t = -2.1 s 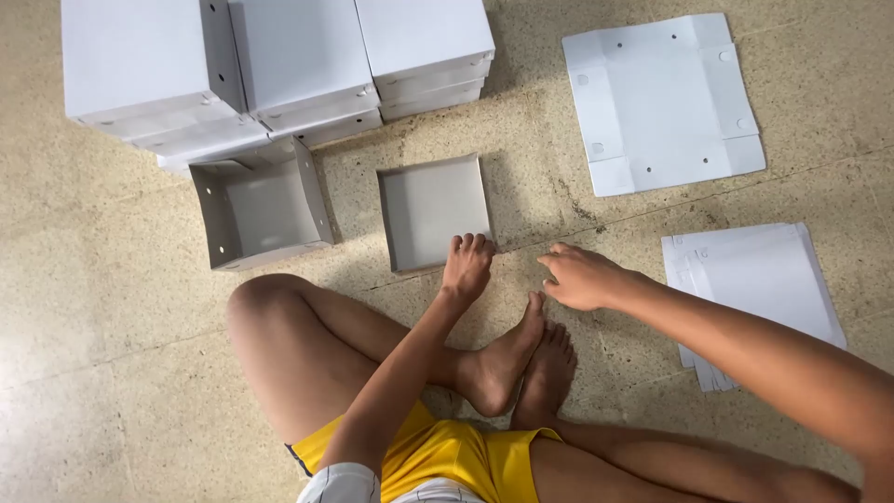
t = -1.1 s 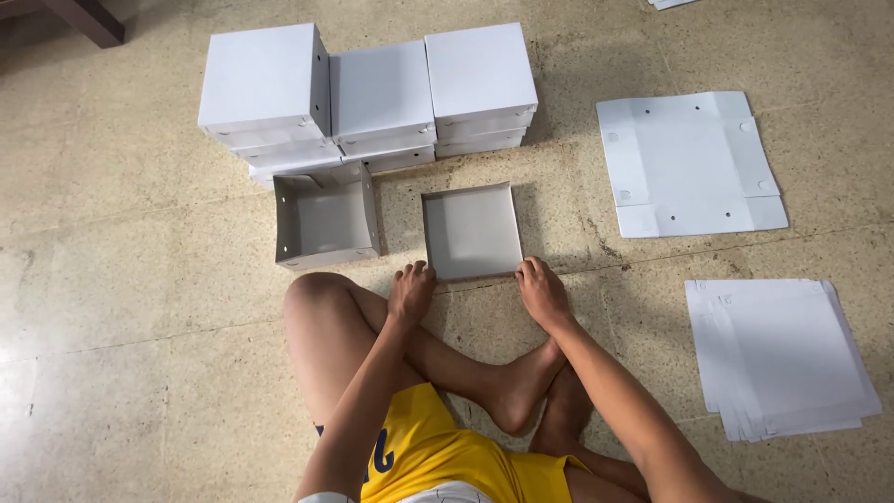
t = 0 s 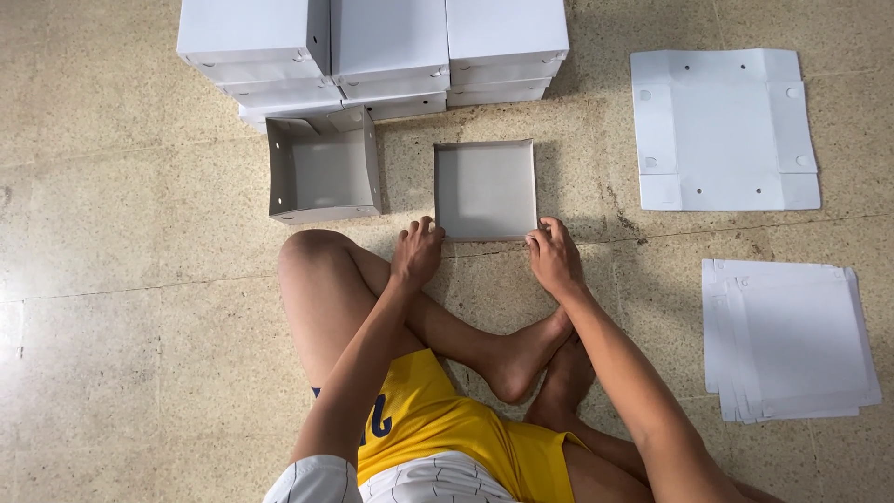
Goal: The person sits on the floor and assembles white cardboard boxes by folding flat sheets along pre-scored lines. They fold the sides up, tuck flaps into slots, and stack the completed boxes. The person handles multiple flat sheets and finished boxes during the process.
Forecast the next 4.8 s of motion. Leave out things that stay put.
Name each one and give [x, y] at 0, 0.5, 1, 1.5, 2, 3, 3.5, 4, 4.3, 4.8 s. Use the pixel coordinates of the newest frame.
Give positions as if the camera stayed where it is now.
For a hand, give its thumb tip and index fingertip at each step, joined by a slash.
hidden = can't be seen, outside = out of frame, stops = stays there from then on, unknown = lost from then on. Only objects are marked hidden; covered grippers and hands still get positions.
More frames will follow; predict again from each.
shallow white cardboard box lid: [486, 190] [483, 185] [483, 183] [484, 184] [483, 184] [474, 200] [464, 204] stops
left hand: [439, 242]/[438, 239] [442, 245]/[452, 220] [432, 256]/[459, 226] [433, 253]/[460, 220] [438, 256]/[466, 230] [471, 263]/[450, 258] [440, 235]/[402, 213] [426, 260]/[415, 243] [425, 259]/[413, 240] [421, 253]/[415, 238]
right hand: [529, 239]/[531, 237] [536, 243]/[534, 207] [532, 248]/[525, 206] [527, 248]/[522, 211] [524, 245]/[522, 212] [528, 233]/[544, 205] [520, 238]/[527, 214] [509, 250]/[516, 246] [513, 255]/[519, 249] [516, 255]/[516, 249]

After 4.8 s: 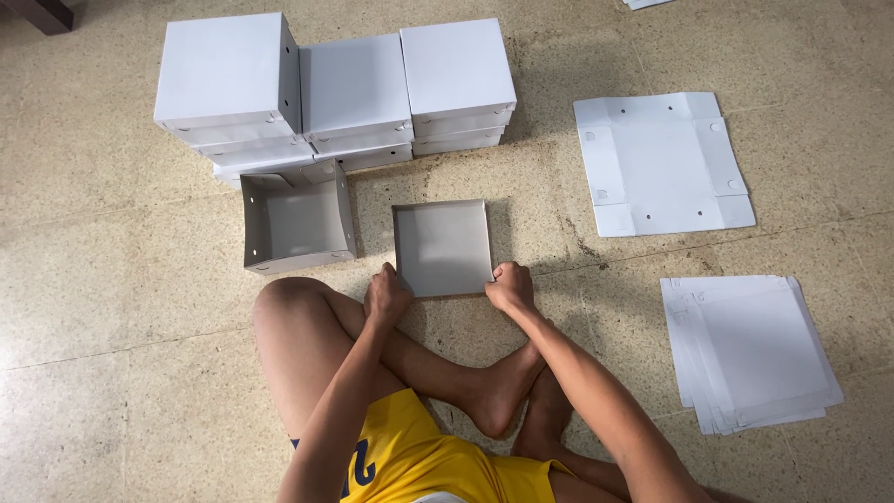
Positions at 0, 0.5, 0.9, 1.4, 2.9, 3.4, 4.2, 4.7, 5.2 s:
shallow white cardboard box lid: [443, 249] [443, 244] [447, 243] [444, 245] [452, 243] [450, 242] [447, 231] stops
left hand: [401, 293]/[394, 278] [399, 286]/[393, 284] [397, 288]/[396, 291] [393, 287]/[392, 291] [404, 286]/[399, 289] [402, 287]/[399, 288] [404, 274]/[406, 276] [406, 276]/[405, 277] [410, 284]/[408, 276]
right hand: [493, 289]/[492, 282] [493, 282]/[493, 288] [492, 284]/[495, 292] [492, 287]/[492, 294] [490, 286]/[497, 294] [494, 287]/[495, 288] [490, 274]/[493, 261] stops

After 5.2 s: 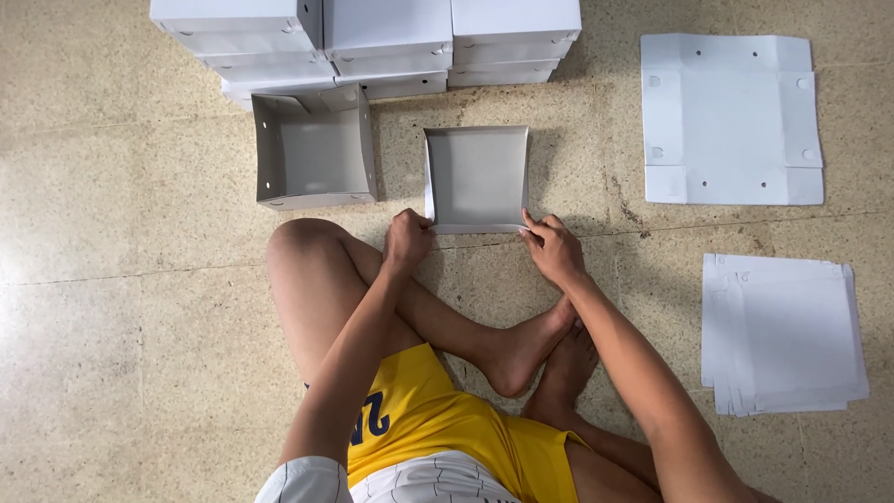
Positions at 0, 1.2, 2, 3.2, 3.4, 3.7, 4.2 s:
shallow white cardboard box lid: [476, 179] [483, 178] [486, 174] [487, 166] [492, 159] [491, 160] [467, 161]
left hand: [430, 234]/[429, 226] [431, 231]/[429, 223] [431, 226]/[430, 213] [435, 224]/[430, 228] [439, 231]/[440, 223] [441, 231]/[439, 231] [443, 224]/[423, 208]
right hand: [524, 233]/[524, 213] [527, 234]/[530, 208] [525, 233]/[535, 208] [540, 225]/[552, 207] [538, 227]/[547, 208] [543, 228]/[583, 195] [549, 226]/[552, 211]

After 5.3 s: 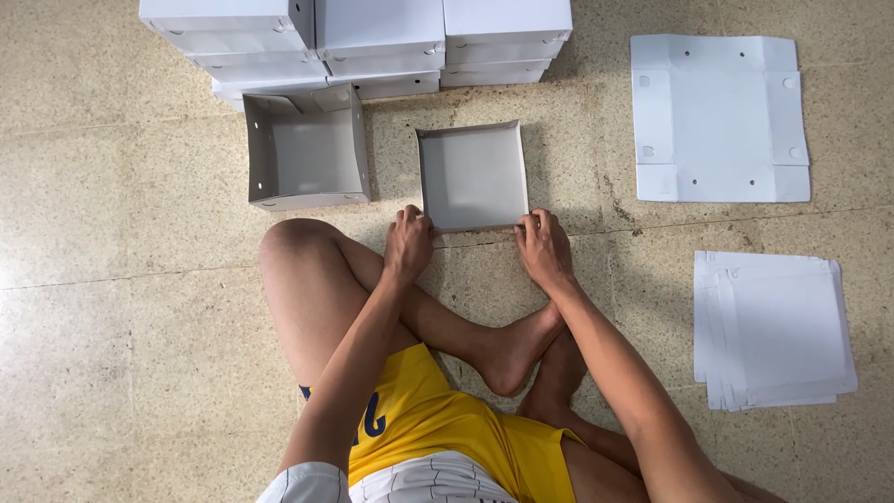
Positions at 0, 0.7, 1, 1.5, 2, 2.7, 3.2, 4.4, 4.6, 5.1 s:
left hand: [432, 234]/[428, 232] [431, 233]/[427, 231] [430, 229]/[426, 227] [429, 231]/[424, 208] [431, 227]/[426, 213] [429, 227]/[428, 214] [421, 220]/[410, 210] [439, 234]/[433, 228] stops
right hand: [518, 233]/[522, 225] [517, 233]/[521, 228] [518, 233]/[522, 228] [518, 231]/[531, 202] [516, 233]/[522, 214] [516, 229]/[524, 216] [523, 224]/[529, 209] [520, 228]/[523, 220] stops

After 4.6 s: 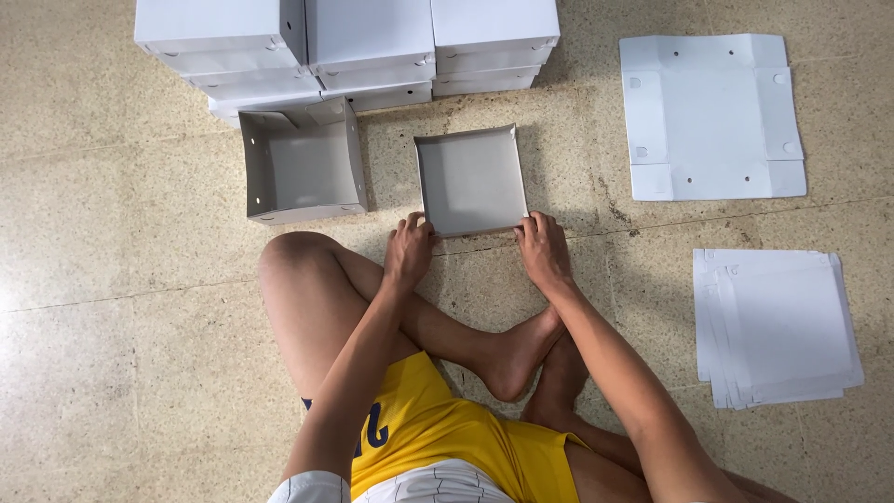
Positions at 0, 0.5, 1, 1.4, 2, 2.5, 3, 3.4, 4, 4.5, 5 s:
shallow white cardboard box lid: [471, 182] [474, 180] [467, 196] [465, 204] [466, 185] [464, 187] [469, 188] [481, 204] [512, 221] [533, 200] [565, 118]
deep white cardboard box base with holes: [302, 161] [302, 161] [302, 161] [302, 161] [302, 161] [302, 161] [302, 161] [345, 178] [413, 185] [421, 186] [454, 190]
left hand: [436, 239]/[430, 236] [435, 236]/[427, 231] [417, 236]/[406, 220] [412, 242]/[406, 227] [427, 232]/[417, 218] [416, 234]/[421, 219] [390, 211]/[351, 181] [406, 224]/[403, 209] [445, 232]/[439, 206] [389, 227]/[363, 198] [423, 238]/[397, 200]
right hand: [517, 232]/[522, 227] [515, 232]/[522, 229] [503, 241]/[510, 221] [513, 253]/[523, 210] [503, 239]/[514, 220] [508, 238]/[510, 222] [516, 229]/[534, 220] [536, 237]/[546, 221] [562, 227]/[571, 220] [573, 179]/[572, 186] [585, 119]/[595, 94]

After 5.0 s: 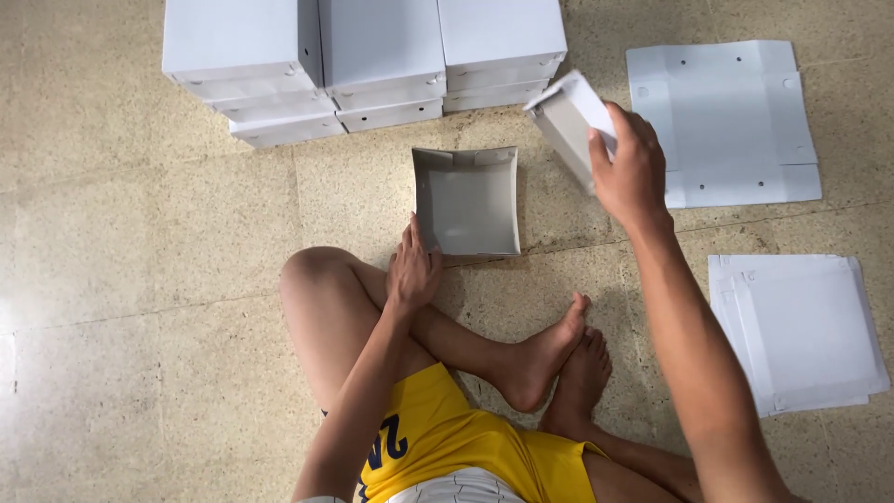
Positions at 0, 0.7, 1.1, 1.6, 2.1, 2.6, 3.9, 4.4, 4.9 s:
shallow white cardboard box lid: [576, 131] [465, 133] [473, 182] [482, 204] [484, 197] [444, 174] [422, 195] [430, 216] [420, 200]
deep white cardboard box base with holes: [467, 203] [465, 204] [471, 233] [481, 232] [482, 229] [479, 170] [454, 189] [462, 213] [455, 211]
left hand: [438, 250]/[412, 214] [453, 250]/[414, 212] [453, 248]/[413, 212] [446, 254]/[428, 208] [454, 260]/[456, 220] [476, 241]/[453, 195] [434, 235]/[406, 187] [399, 257]/[380, 200] [426, 238]/[423, 207]
right hand: [595, 132]/[605, 108] [458, 145]/[432, 120] [456, 220]/[448, 200] [463, 268]/[456, 239] [513, 253]/[571, 191] [496, 224]/[510, 191] [485, 228]/[478, 185] [498, 232]/[494, 220] [464, 239]/[462, 211]

